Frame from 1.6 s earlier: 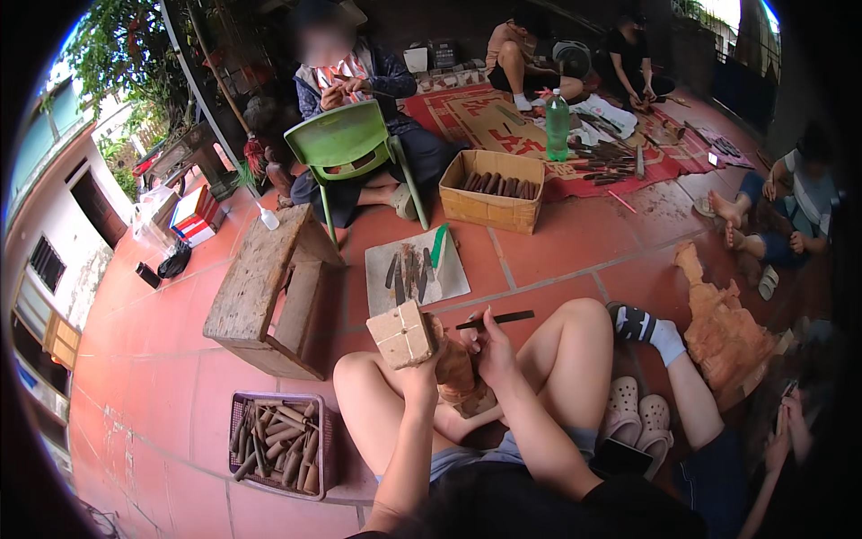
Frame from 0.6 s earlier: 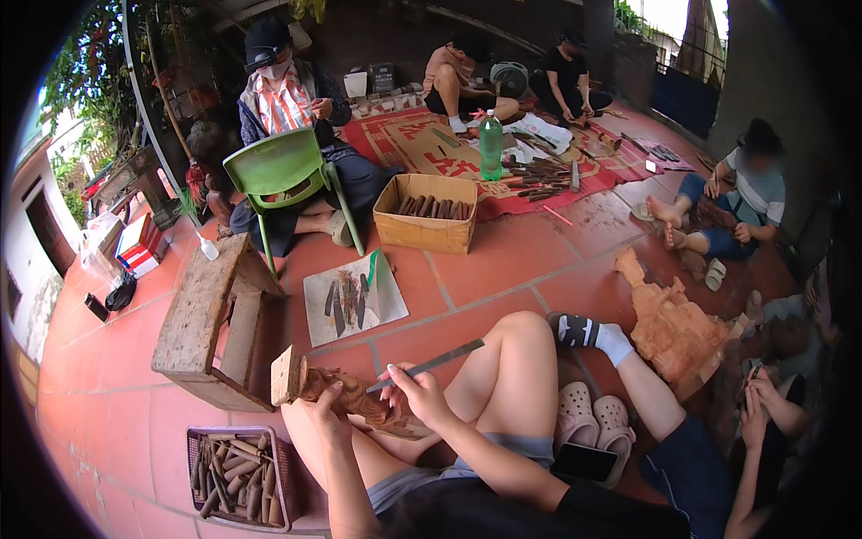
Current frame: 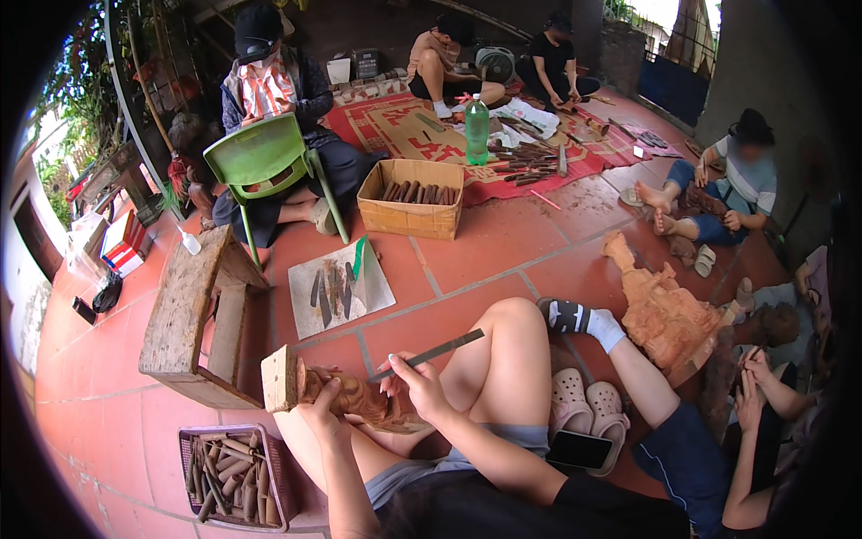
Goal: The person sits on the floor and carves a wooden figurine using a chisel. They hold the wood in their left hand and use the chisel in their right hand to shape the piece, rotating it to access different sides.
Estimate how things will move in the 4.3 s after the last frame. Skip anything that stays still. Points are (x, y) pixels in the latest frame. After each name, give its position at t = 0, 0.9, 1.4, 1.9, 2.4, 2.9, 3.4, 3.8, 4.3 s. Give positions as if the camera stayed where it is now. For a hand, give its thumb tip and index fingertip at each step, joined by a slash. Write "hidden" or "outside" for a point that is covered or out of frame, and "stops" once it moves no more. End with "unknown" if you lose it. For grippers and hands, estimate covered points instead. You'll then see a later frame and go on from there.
carved wooden figurine with square end block: (347, 396) (351, 396) (331, 402) (319, 411) (317, 413) (313, 416) (312, 415) (313, 414) (320, 413)
flat metal chisel: (426, 356) (420, 338) (387, 376) (332, 379) (354, 389) (361, 394) (363, 396) (361, 394) (368, 386)
left hand: (338, 384)/(320, 372) (329, 384)/(314, 371) (287, 399)/(281, 374) (279, 406)/(280, 385) (278, 410)/(277, 391) stops
right hand: (395, 357)/(383, 369) (408, 344)/(391, 345) (386, 389)/(358, 364) (316, 369)/(315, 393) (311, 395)/(317, 405) (313, 400)/(321, 401) (318, 405)/(328, 406) (316, 404)/(323, 404) (323, 397)/(334, 401)

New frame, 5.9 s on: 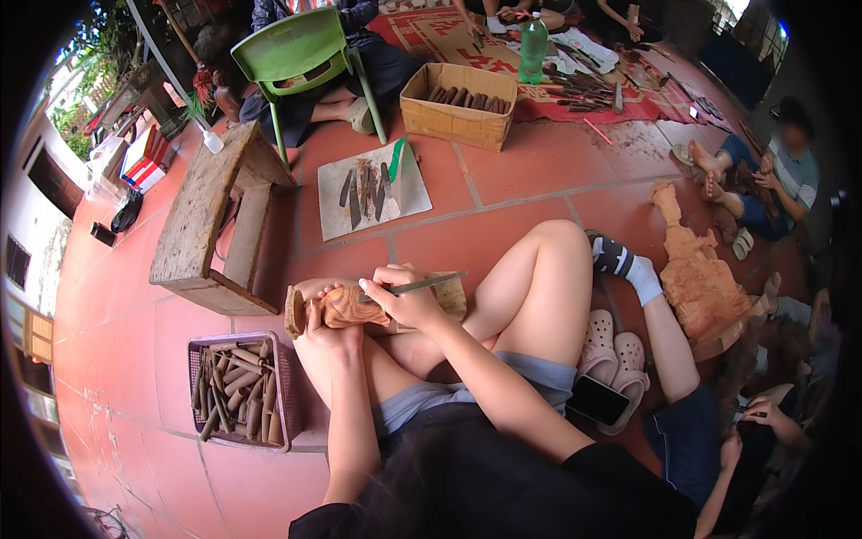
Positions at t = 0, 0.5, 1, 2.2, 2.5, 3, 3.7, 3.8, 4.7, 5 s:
flat metal chisel: (412, 286) (416, 273) (413, 289) (410, 289) (421, 277) (421, 285) (410, 290) (396, 296) (375, 316) (407, 315)
right hand: (367, 282)/(379, 291) (371, 275)/(380, 292) (370, 279)/(380, 290) (370, 281)/(376, 292) (375, 279)/(379, 293) (370, 282)/(374, 289) (361, 292)/(365, 291) (348, 300)/(353, 296) (341, 308)/(345, 295) (371, 302)/(373, 300)

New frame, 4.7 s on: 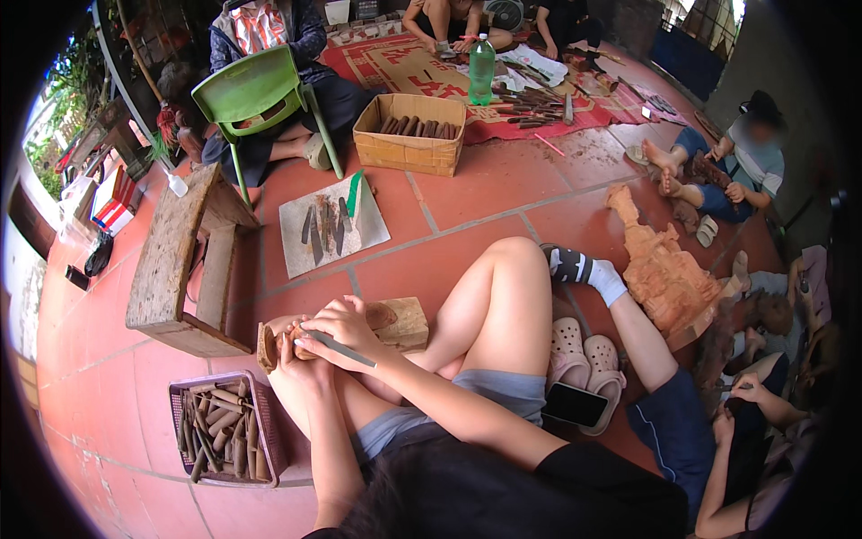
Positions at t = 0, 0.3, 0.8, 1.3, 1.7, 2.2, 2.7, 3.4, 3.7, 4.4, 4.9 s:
flat metal chisel: (339, 348) (369, 344) (352, 347) (360, 341) (373, 338) (344, 353) (375, 338) (370, 337) (373, 333) (379, 334) (380, 334)
right hand: (306, 342)/(308, 330) (334, 335)/(335, 333) (318, 339)/(318, 337) (324, 336)/(323, 330) (335, 335)/(336, 334) (319, 348)/(311, 335) (347, 336)/(342, 333) stops

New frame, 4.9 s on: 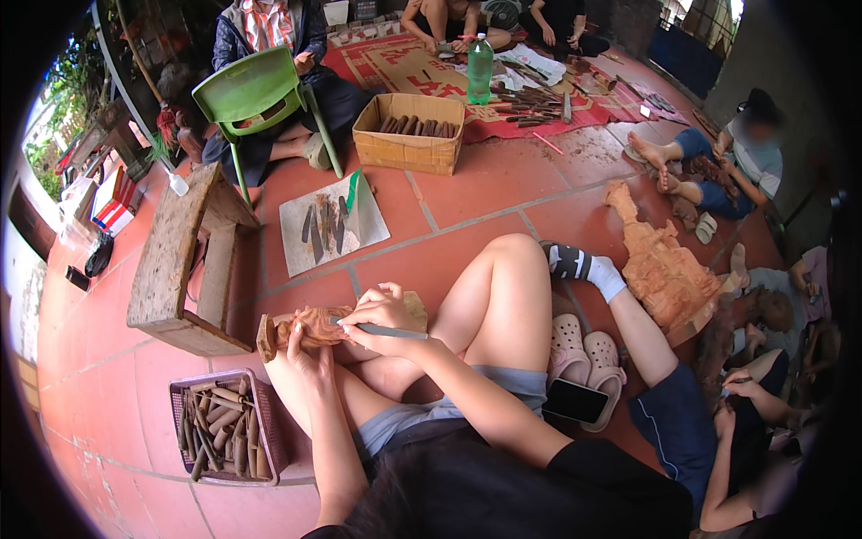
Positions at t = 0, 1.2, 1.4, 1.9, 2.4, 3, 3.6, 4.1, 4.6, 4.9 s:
flat metal chisel: (381, 330) (381, 321) (397, 315) (396, 297) (394, 289) (385, 308) (374, 319) (383, 320) (382, 314) (393, 317)
left hand: (298, 328)/(293, 316) (288, 340)/(295, 319) (283, 342)/(298, 322) (279, 326)/(304, 315) (285, 320)/(302, 312) (290, 318)/(307, 309) (291, 315)/(305, 308) (299, 317)/(308, 309) stops
right hand: (348, 330)/(346, 326) (344, 324)/(336, 318) (365, 324)/(358, 319) (364, 306)/(367, 308) (362, 294)/(364, 304) (358, 316)/(357, 314) (353, 321)/(346, 315) (363, 323)/(359, 320) (358, 316)/(354, 315) (367, 317)/(363, 317)

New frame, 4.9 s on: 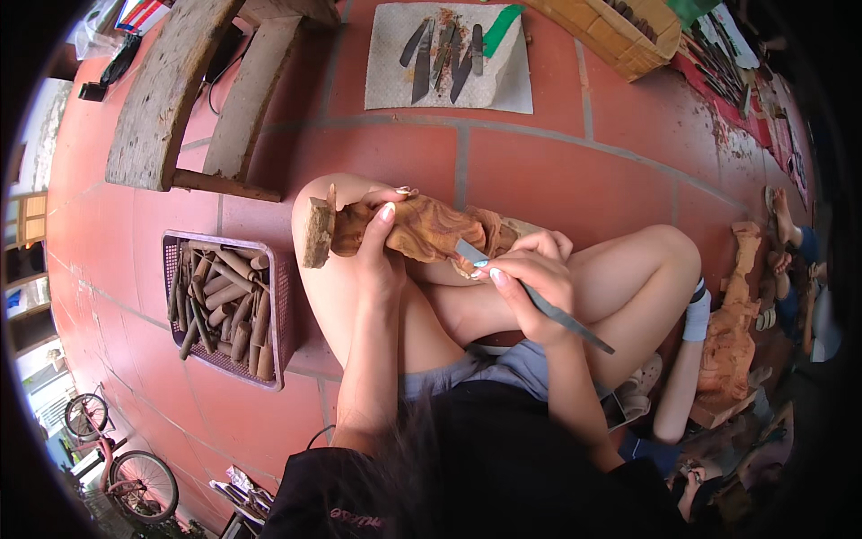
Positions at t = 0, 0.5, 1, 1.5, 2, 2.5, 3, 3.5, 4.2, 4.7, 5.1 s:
carved wooden figurine with square end block: (431, 229) (425, 227) (418, 228) (427, 228) (428, 228) (430, 270) (438, 245) (455, 242) (486, 276) (495, 291) (494, 278)
flat metal chisel: (536, 298) (511, 299) (500, 296) (524, 305) (536, 304) (567, 258) (560, 266) (569, 275) (564, 280) (620, 310) (609, 338)
left hand: (381, 211)/(392, 194) (388, 206)/(390, 192) (385, 206)/(389, 194) (389, 203)/(392, 189) (363, 206)/(381, 192) (278, 269)/(362, 233) (407, 254)/(402, 210) (397, 242)/(408, 209) (459, 279)/(432, 201) (469, 319)/(443, 199) (455, 320)/(442, 201)
right hand: (495, 273)/(488, 267) (471, 273)/(467, 266) (459, 271)/(455, 263) (481, 278)/(479, 271) (494, 282)/(491, 273) (581, 238)/(539, 217) (567, 240)/(529, 229) (580, 257)/(541, 237) (561, 260)/(528, 244) (596, 329)/(582, 295) (592, 346)/(561, 330)

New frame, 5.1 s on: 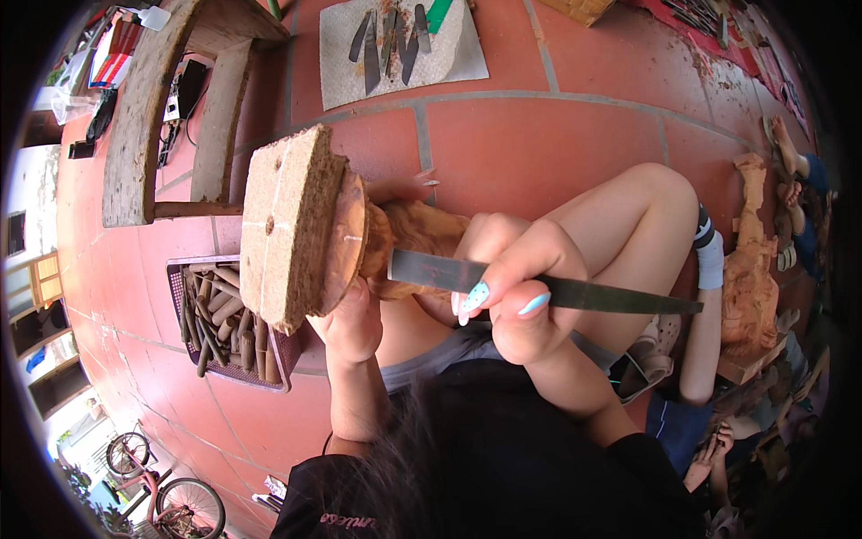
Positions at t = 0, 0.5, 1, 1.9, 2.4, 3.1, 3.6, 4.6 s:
carved wooden figurine with square end block: (407, 240) (409, 246) (400, 218) (394, 225) (398, 227) (410, 228) (406, 236) (552, 205)
flat metal chisel: (547, 290) (541, 210) (581, 244) (572, 254) (584, 252) (592, 259) (598, 235) (670, 119)
left hand: (347, 285)/(355, 175) (416, 285)/(373, 175) (445, 250)/(397, 183) (450, 257)/(408, 192) (457, 250)/(402, 182) (466, 264)/(411, 189) (478, 278)/(421, 186) (565, 231)/(581, 203)
right hand: (513, 300)/(490, 286) (509, 207)/(484, 180) (455, 217)/(472, 219) (450, 228)/(485, 221) (468, 222)/(500, 221) (482, 228)/(518, 228) (487, 190)/(515, 229) (614, 156)/(631, 160)

